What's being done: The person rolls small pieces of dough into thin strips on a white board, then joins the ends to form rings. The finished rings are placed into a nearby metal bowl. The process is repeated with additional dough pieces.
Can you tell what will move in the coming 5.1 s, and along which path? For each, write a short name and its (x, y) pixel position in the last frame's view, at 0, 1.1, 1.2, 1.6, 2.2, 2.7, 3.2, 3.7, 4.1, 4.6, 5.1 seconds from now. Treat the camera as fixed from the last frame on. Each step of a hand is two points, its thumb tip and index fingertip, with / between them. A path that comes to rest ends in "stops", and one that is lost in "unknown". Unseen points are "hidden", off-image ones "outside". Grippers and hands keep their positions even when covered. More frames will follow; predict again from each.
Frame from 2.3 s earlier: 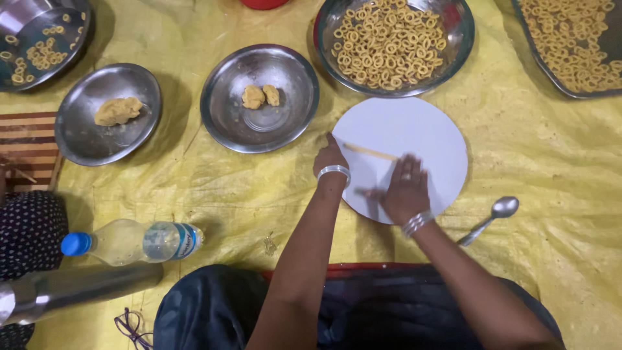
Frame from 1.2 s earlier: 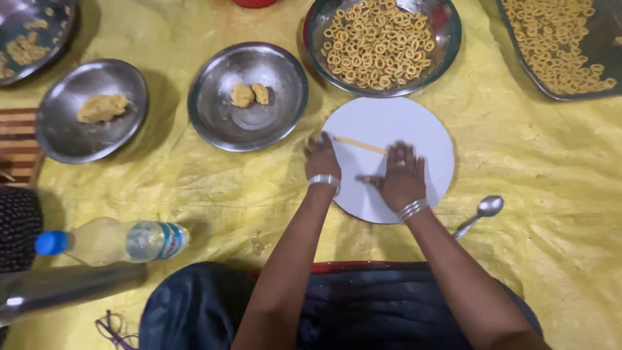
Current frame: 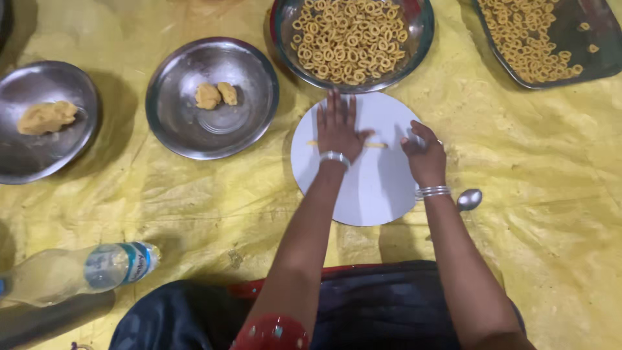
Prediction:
long yellow dough strip: (350, 145) (367, 172) (360, 169) (363, 152) (365, 145) (365, 164) (367, 166) (362, 149) (361, 179) (362, 160) (357, 158)
left hand: (374, 128)/(351, 94) (376, 185)/(357, 147) (360, 185)/(348, 148) (360, 146)/(343, 109) (367, 133)/(343, 99) (366, 178)/(352, 141) (371, 183)/(353, 144) (387, 129)/(362, 92) (355, 187)/(354, 149) (331, 156)/(317, 135) (332, 154)/(314, 132)
right hand: (403, 140)/(415, 123) (394, 142)/(421, 124) (396, 142)/(421, 124) (398, 140)/(424, 123) (396, 139)/(425, 122) (395, 140)/(423, 123) (397, 139)/(426, 121) (406, 135)/(434, 120) (381, 150)/(400, 120) (345, 180)/(356, 144) (352, 184)/(366, 147)

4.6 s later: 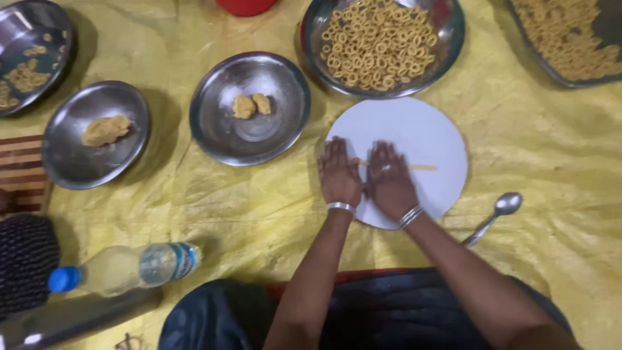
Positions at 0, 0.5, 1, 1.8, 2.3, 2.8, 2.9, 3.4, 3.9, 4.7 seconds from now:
left hand: (352, 160)/(338, 141) (353, 159)/(334, 138) (358, 163)/(370, 133) (356, 160)/(358, 133) stops
right hand: (366, 184)/(376, 149) (373, 188)/(386, 151) (394, 191)/(390, 168) (389, 187)/(386, 167) (375, 178)/(404, 141) (372, 190)/(396, 154) (370, 204)/(394, 166) (381, 195)/(410, 157) (376, 180)/(407, 144) (371, 209)/(409, 174)

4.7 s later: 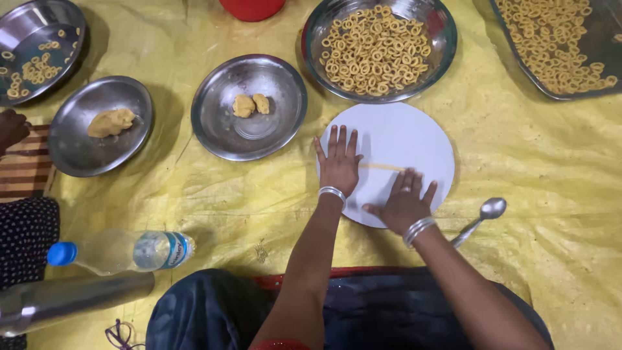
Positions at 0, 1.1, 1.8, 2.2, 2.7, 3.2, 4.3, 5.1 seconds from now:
long yellow dough strip: (377, 166) (381, 163) (383, 142) (382, 139) (380, 158) (381, 164) (380, 156) (377, 155)
left hand: (360, 155)/(354, 131) (365, 160)/(365, 139) (373, 163)/(364, 132) (373, 162)/(364, 131) (366, 161)/(366, 136) (366, 157)/(363, 134) (367, 159)/(361, 135) (366, 157)/(357, 134)
right hand: (369, 206)/(406, 174) (387, 182)/(420, 150) (384, 178)/(413, 146) (386, 177)/(414, 140) (374, 186)/(397, 150) (373, 197)/(401, 159) (375, 180)/(404, 145) (364, 196)/(389, 157)

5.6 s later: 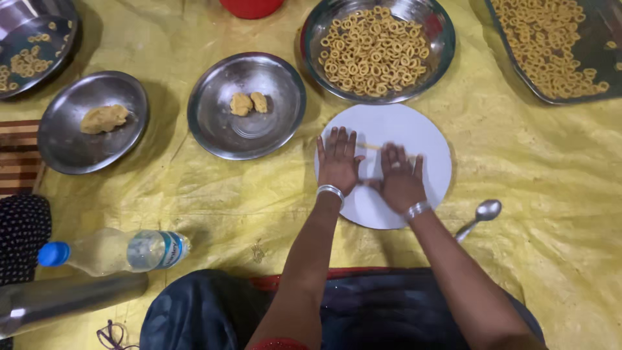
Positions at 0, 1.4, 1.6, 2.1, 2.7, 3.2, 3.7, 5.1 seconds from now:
long yellow dough strip: (372, 148) (367, 163) (370, 149) (372, 152) (377, 152) (379, 153) (374, 152) (374, 145)
left hand: (363, 158)/(353, 133) (394, 191)/(376, 159) (400, 168)/(383, 136) (394, 163)/(378, 131) (386, 163)/(369, 134) (384, 168)/(374, 140) (377, 164)/(360, 136) (362, 172)/(344, 141)
right hand: (366, 183)/(387, 149) (474, 145)/(455, 137) (471, 146)/(456, 137) (472, 148)/(453, 139) (466, 150)/(445, 142) (464, 150)/(444, 143) (463, 150)/(441, 142) (454, 150)/(435, 144)

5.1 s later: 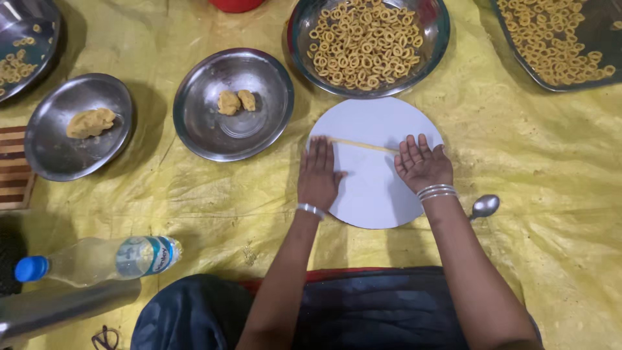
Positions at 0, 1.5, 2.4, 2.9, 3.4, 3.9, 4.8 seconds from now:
long yellow dough strip: (358, 144) (358, 148) (365, 157) (361, 160) (364, 162) (364, 168) (372, 166)
left hand: (347, 173)/(326, 141) (396, 131)/(373, 94) (350, 161)/(326, 132) (341, 154)/(312, 131) (338, 153)/(311, 133) (330, 153)/(310, 136) (359, 168)/(359, 165)
right hand: (442, 145)/(421, 140) (455, 147)/(437, 136) (373, 148)/(410, 116) (357, 185)/(374, 145) (347, 183)/(358, 159) (345, 206)/(360, 168) (390, 173)/(388, 161)

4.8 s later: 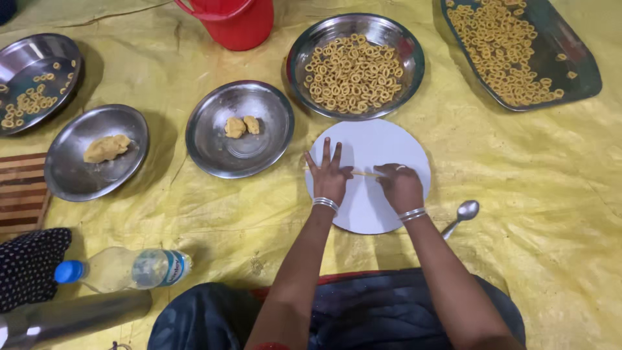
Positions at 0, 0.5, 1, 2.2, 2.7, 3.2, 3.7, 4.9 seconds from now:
long yellow dough strip: (363, 173) (362, 168) (365, 172) (374, 175) (373, 187) (371, 180) (373, 169) (364, 184)
short yellow dough strip: hidden hidden (336, 121) hidden (348, 133) stops
left hand: (351, 176)/(351, 174) (334, 158)/(336, 159) (356, 133)/(361, 130) (353, 145)/(366, 135) (372, 214)/(358, 182) (374, 205)/(358, 171) (387, 184)/(370, 156) (332, 161)/(333, 149)
right hand: (378, 179)/(376, 168) (381, 178)/(379, 173) (380, 179)/(379, 174) (393, 162)/(394, 157) (396, 160)/(396, 154) (395, 160)/(395, 155) (396, 161)/(398, 152) (347, 214)/(370, 183)

